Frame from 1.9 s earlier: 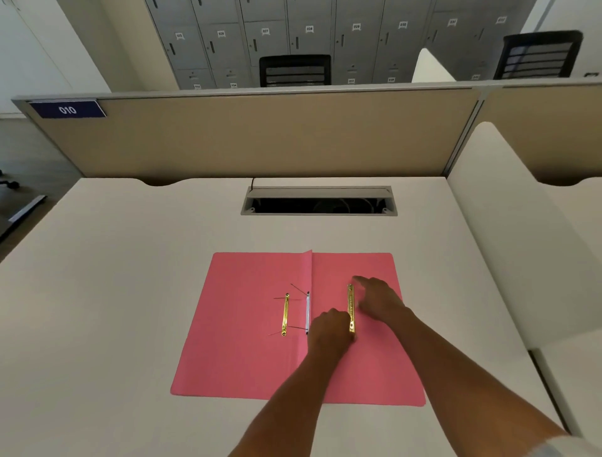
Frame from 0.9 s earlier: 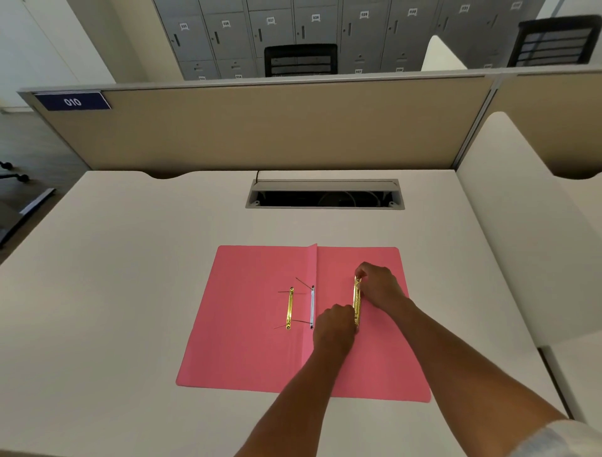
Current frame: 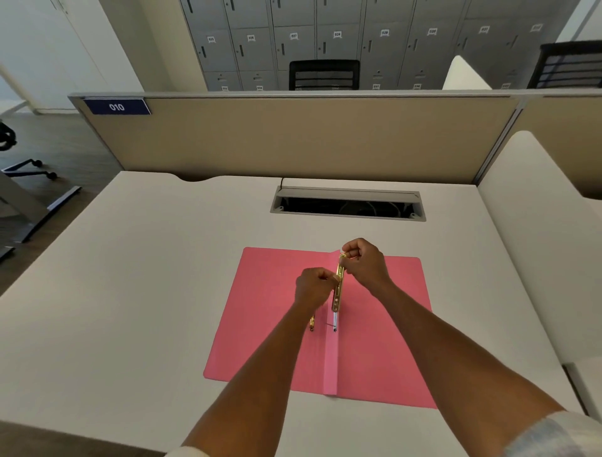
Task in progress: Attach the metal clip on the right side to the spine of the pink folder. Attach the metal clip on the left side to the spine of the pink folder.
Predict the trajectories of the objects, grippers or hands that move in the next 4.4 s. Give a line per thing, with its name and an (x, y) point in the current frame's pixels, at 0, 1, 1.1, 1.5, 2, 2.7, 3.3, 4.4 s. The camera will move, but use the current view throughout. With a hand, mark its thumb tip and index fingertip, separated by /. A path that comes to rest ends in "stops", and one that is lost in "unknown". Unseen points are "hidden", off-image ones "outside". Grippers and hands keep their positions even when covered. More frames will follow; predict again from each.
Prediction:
gold metal fastener bar: (339, 284) (312, 300) (312, 300) (314, 301) (320, 301) (325, 302) (326, 302) (336, 310)
left hand: (334, 280)/(338, 280) (309, 297)/(310, 299) (309, 297)/(310, 299) (312, 297)/(313, 299) (317, 302)/(318, 302) (321, 302)/(323, 302) (322, 301)/(324, 302) (330, 309)/(332, 312)
right hand: (342, 261)/(345, 253) (328, 329)/(325, 326) (327, 328)/(325, 326) (326, 328)/(324, 326) (326, 326)/(324, 323) (330, 289)/(328, 283) (330, 293)/(326, 291) (342, 317)/(342, 317)

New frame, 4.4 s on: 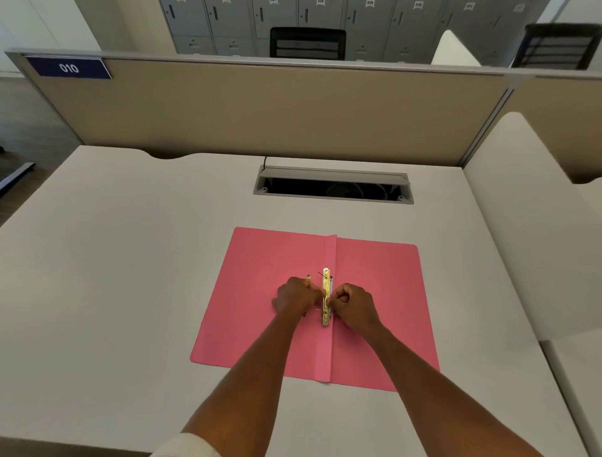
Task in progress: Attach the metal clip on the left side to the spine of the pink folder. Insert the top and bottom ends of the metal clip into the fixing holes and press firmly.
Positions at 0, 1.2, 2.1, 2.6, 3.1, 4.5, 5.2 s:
left hand: (320, 295)/(322, 298) (334, 292)/(315, 294) (329, 292)/(316, 293) (329, 292)/(316, 293) (328, 291)/(323, 279) (325, 288)/(324, 282) (329, 293)/(320, 285)
right hand: (332, 304)/(332, 303) (339, 295)/(337, 289) (328, 273)/(326, 271) (329, 273)/(329, 271) (331, 271)/(331, 270) (332, 267)/(332, 266) (335, 300)/(341, 311)

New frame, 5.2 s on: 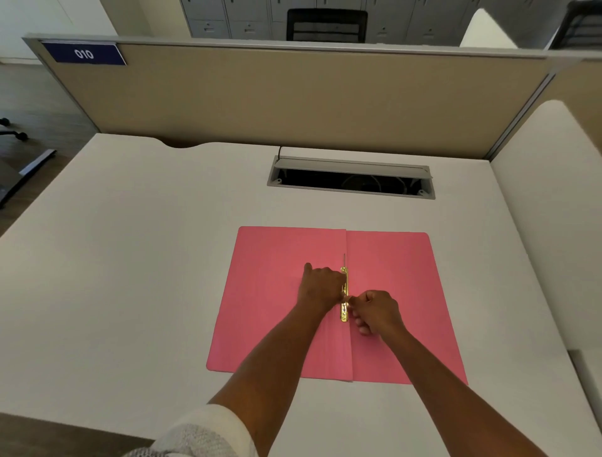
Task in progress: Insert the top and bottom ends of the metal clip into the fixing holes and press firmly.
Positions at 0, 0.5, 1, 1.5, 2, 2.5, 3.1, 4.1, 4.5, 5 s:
left hand: (344, 290)/(334, 282) (340, 295)/(336, 281) (340, 296)/(335, 283) (343, 307)/(336, 284) (339, 305)/(336, 287) (341, 308)/(336, 287) (342, 306)/(336, 286) (342, 306)/(338, 279) (344, 307)/(341, 274) (267, 293)/(261, 274)
right hand: (350, 298)/(356, 310) (351, 322)/(349, 318) (352, 320)/(344, 318) (351, 320)/(344, 321) (354, 323)/(348, 321) (355, 327)/(350, 325) (345, 341)/(345, 329) (371, 300)/(390, 274) stops

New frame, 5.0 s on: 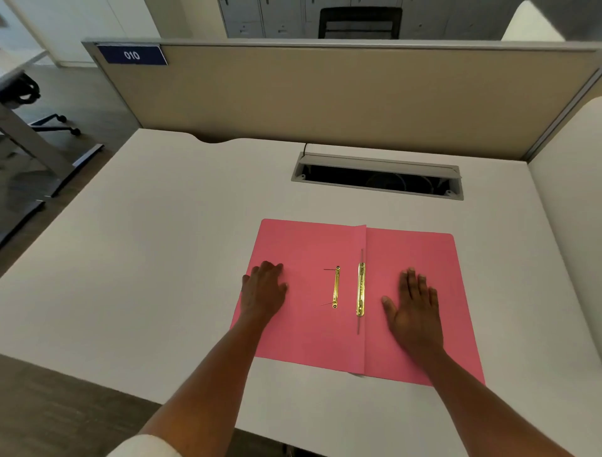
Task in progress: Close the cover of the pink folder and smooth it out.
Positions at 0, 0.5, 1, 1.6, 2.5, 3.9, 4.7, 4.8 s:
pink paper folder: (356, 296) (356, 296) (354, 296) (360, 297) (413, 301) (415, 304) (413, 299) (405, 291)
left hand: (285, 283)/(280, 265) (268, 275)/(249, 271) (260, 249)/(250, 267) (266, 219)/(286, 236) (399, 244)/(393, 241) (379, 290)/(352, 278) (371, 283)/(360, 272) (366, 278)/(355, 268)
right hand: (388, 298)/(409, 274) (387, 297)/(408, 273) (388, 298)/(408, 273) (390, 298)/(407, 274) (460, 315)/(480, 293) (461, 317)/(485, 296) (459, 306)/(474, 293) (456, 298)/(468, 285)

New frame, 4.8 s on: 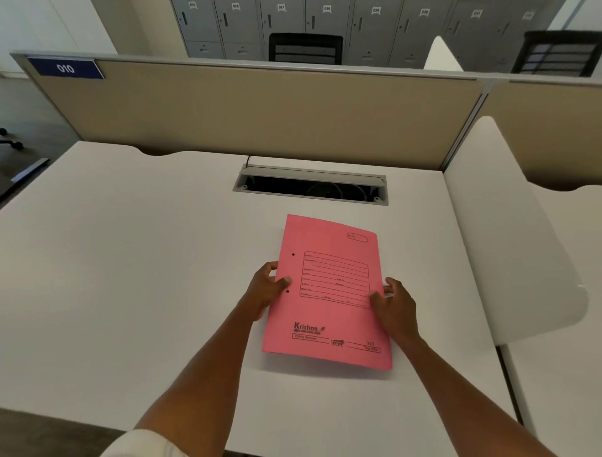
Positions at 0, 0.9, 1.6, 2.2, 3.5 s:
pink paper folder: (330, 289) (249, 256) (189, 203) stops
left hand: (291, 278)/(284, 270) (205, 245)/(204, 233) (151, 195)/(156, 187) (154, 189)/(155, 187) (188, 209)/(184, 191)
right hand: (372, 292)/(384, 280) (281, 252)/(291, 244) (214, 201)/(224, 191) (214, 198)/(218, 191) (198, 210)/(215, 191)

